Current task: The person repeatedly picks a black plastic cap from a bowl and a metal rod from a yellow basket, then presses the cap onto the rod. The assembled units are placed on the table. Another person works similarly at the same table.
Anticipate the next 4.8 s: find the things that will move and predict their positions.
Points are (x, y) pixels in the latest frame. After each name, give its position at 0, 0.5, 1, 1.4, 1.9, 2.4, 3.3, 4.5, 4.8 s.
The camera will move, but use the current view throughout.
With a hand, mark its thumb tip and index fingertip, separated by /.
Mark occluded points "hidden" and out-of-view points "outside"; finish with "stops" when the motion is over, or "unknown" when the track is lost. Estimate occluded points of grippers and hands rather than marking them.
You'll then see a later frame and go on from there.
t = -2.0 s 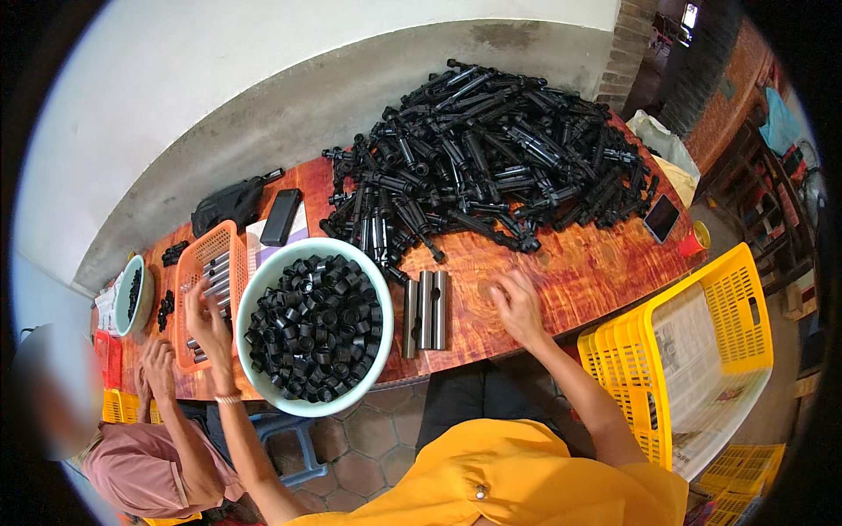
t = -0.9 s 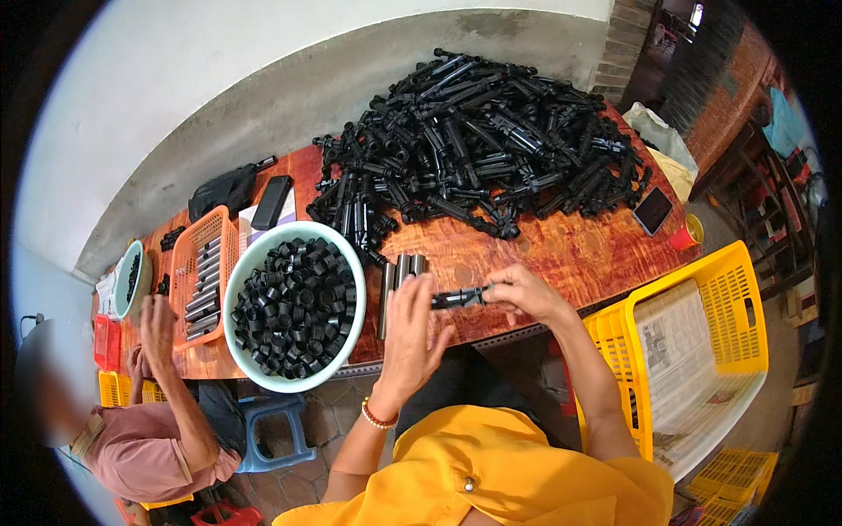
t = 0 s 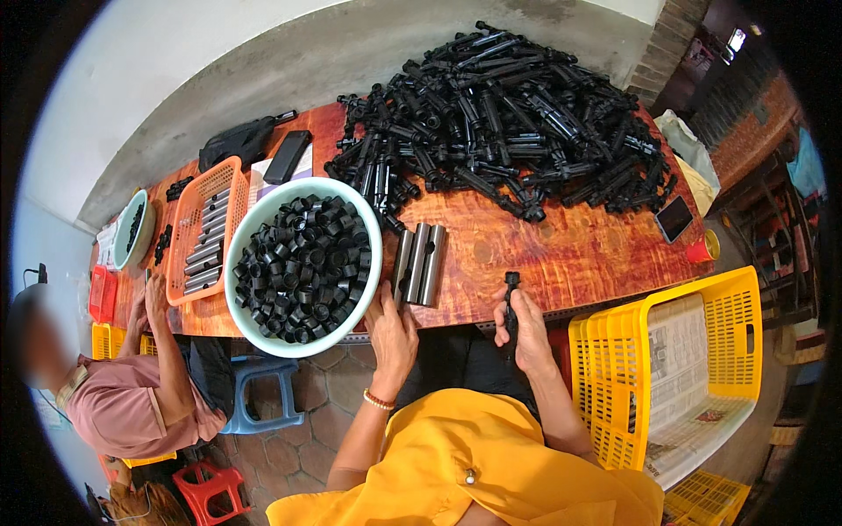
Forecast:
black plastic rod: (510, 316) (490, 324) (481, 318) (523, 322) (499, 342) (511, 342) (500, 367) (501, 359) (500, 347)
metal tube with side hole: (401, 268) (395, 280) (400, 303) (469, 304) (461, 299) (445, 284) (473, 291) (472, 294) (446, 295)
left hand: (401, 309)/(386, 283) (389, 312)/(376, 294) (381, 335)/(369, 324) (432, 281)/(434, 262) (449, 279)/(465, 282) (428, 266)/(455, 262) (479, 277)/(481, 280) (474, 288)/(484, 286) (440, 263)/(450, 299)
right hand: (518, 291)/(499, 298) (491, 303)/(477, 312) (481, 292)/(467, 300) (531, 299)/(513, 299) (500, 321)/(487, 318) (515, 329)/(496, 322) (496, 340)/(482, 346) (496, 342)/(489, 353) (488, 352)/(486, 341)

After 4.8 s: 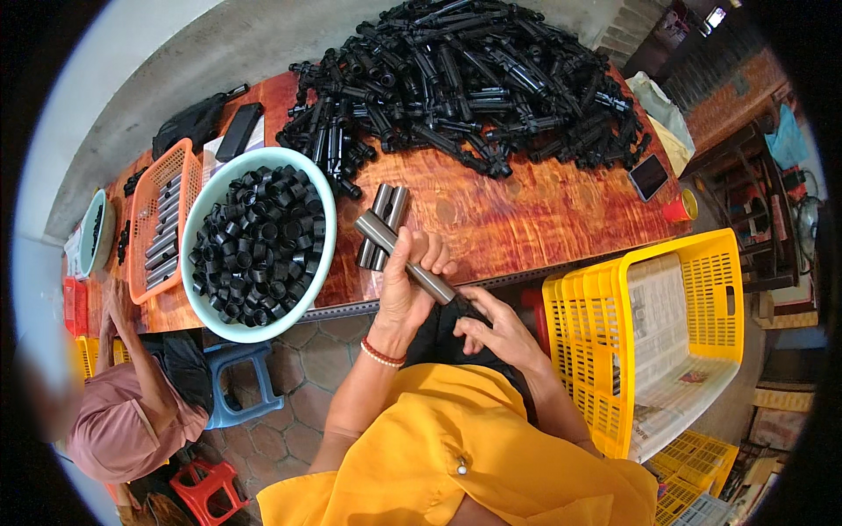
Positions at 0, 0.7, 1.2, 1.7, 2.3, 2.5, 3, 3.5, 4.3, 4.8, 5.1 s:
black plastic rod: (471, 312) (471, 305) (470, 305) (499, 312) (486, 301) (481, 308) (481, 309) (473, 315) (505, 325) (511, 323) (494, 315)
metal tube with side hole: (407, 259) (407, 261) (407, 264) (425, 261) (409, 252) (416, 256) (414, 262) (413, 265) (450, 276) (458, 273) (445, 269)
left hand: (398, 225)/(412, 264) (418, 231)/(412, 262) (416, 235)/(409, 263) (434, 228)/(423, 260) (417, 219)/(411, 256) (425, 228)/(416, 262) (423, 235)/(414, 268) (423, 237)/(412, 273) (465, 247)/(451, 279) (474, 246)/(461, 277) (458, 240)/(444, 270)
right hand: (459, 317)/(455, 306) (470, 317)/(482, 297) (467, 318)/(482, 297) (557, 325)/(528, 253) (493, 320)/(516, 261) (468, 318)/(478, 290) (469, 317)/(474, 299) (463, 323)/(476, 303) (536, 324)/(523, 243) (571, 297)/(539, 233) (565, 297)/(545, 243)

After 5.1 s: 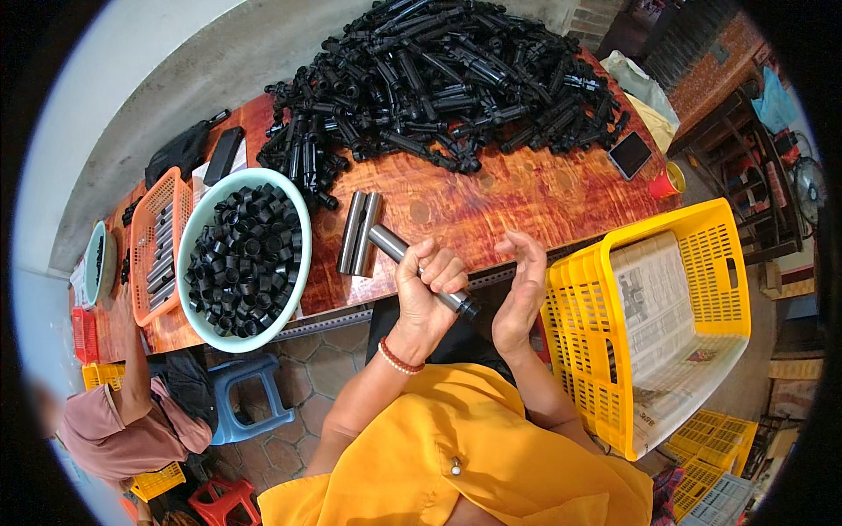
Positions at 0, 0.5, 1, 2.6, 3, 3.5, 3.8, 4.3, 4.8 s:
black plastic rod: (468, 309) (459, 305) (458, 307) (407, 221) (449, 200) (451, 199) (439, 209) hidden hidden
metal tube with side hole: (416, 267) (404, 265) (403, 268) (408, 232) (438, 218) (441, 216) (430, 222) stops
black plastic cap: hidden hidden hidden hidden hidden (275, 282) (308, 262) (407, 210) (413, 210)
left hand: (426, 238)/(416, 268) (412, 235)/(403, 266) (412, 239)/(403, 270) (426, 212)/(420, 234) (448, 217)/(436, 216) (451, 214)/(438, 212) (444, 219)/(437, 214) (442, 220)/(429, 209) (445, 220)/(431, 221)
right hand: (532, 283)/(512, 232) (439, 314)/(462, 286) (441, 320)/(466, 277) (420, 191)/(401, 181) (285, 247)/(282, 239) (280, 286)/(269, 276) (314, 274)/(302, 248) (415, 220)/(400, 200) (422, 221)/(408, 198)

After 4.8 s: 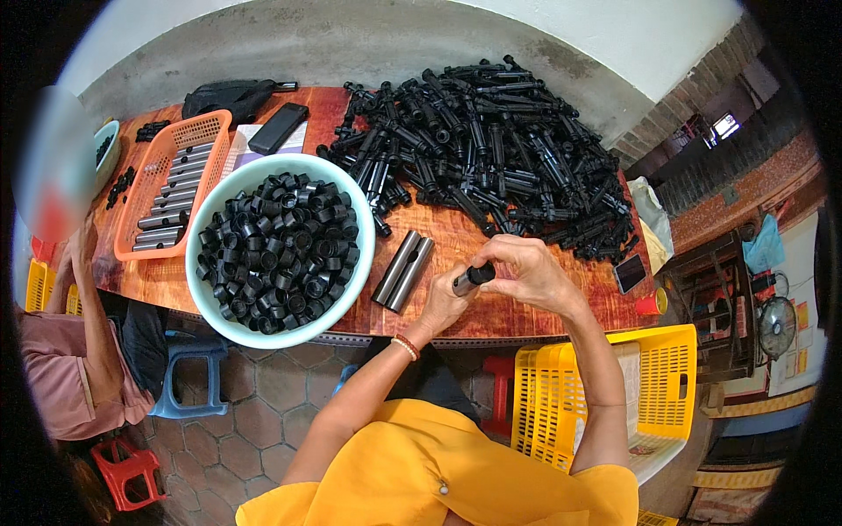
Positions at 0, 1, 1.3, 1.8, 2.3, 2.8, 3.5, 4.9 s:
metal tube with side hole: (463, 284) (461, 286) (464, 288) hidden hidden hidden hidden (171, 191)
black plastic cap: (483, 274) (477, 277) (479, 281) hidden hidden hidden hidden (194, 174)
left hand: (479, 286)/(467, 282) (482, 287)/(475, 275) (481, 290)/(475, 275) (489, 301)/(484, 288) (490, 312)/(486, 300) (488, 298)/(483, 291) (485, 306)/(479, 303) (178, 202)/(176, 180)
right hand: (486, 286)/(484, 262) (481, 291)/(477, 263) (486, 291)/(479, 272) (441, 310)/(438, 285) (428, 300)/(444, 293) (444, 288)/(444, 286) (436, 300)/(452, 295) (493, 288)/(500, 269)

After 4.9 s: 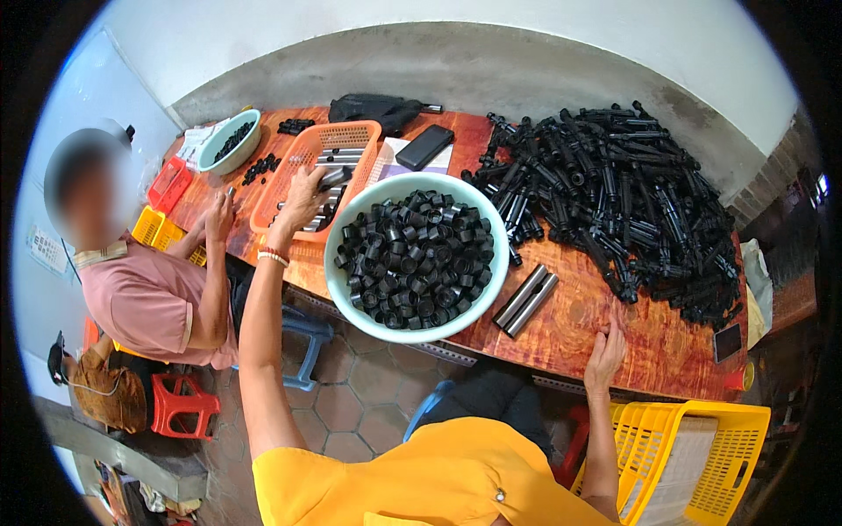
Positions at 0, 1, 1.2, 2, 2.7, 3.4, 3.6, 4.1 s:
metal tube with side hole: (531, 305) (531, 305) (526, 303) (550, 341) (519, 355) (512, 359) (508, 344) (518, 348)
black plastic rod: hidden hidden hidden hidden (629, 214) (539, 363) (531, 345) (560, 353)
left hand: (326, 194)/(326, 175) (446, 291)/(456, 279) (496, 332)/(509, 308) (539, 347)/(545, 331) (523, 363)/(527, 366) (529, 369)/(534, 366) (522, 357)/(527, 355) (535, 361)/(539, 358)
right hand: (602, 333)/(612, 316) (518, 318)/(561, 273) (535, 282)/(562, 262) (571, 313)/(572, 310) (628, 226)/(633, 226) (568, 350)/(572, 311) (563, 342)/(555, 327) (583, 336)/(563, 331)

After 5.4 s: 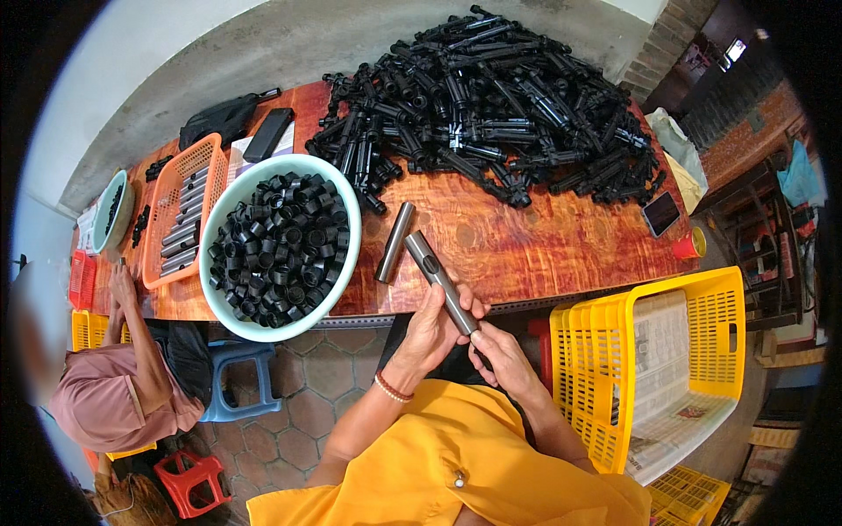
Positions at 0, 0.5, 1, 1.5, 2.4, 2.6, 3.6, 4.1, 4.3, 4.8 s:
metal tube with side hole: (442, 283) (432, 286) (436, 287) (437, 290) (414, 281) (418, 268) (391, 275) (433, 285) (429, 286) (421, 289)
black plastic rod: (483, 355) (475, 345) (474, 353) (475, 356) (475, 336) (482, 335) (477, 329) (489, 339) (485, 337) (475, 335)
left hand: (437, 283)/(461, 278) (441, 256)/(436, 284) (453, 260)/(445, 286) (456, 264)/(446, 287) (408, 247)/(417, 273) (393, 237)/(423, 262) (404, 249)/(398, 279) (445, 262)/(434, 292) (446, 265)/(436, 295) (439, 267)/(429, 297)
right hand: (477, 332)/(463, 342) (465, 339)/(458, 341) (469, 337)/(459, 350) (472, 340)/(462, 353) (474, 339)/(470, 317) (475, 346)/(469, 335) (506, 344)/(515, 292) (528, 342)/(519, 277) (506, 336)/(501, 267) (548, 327)/(522, 262)

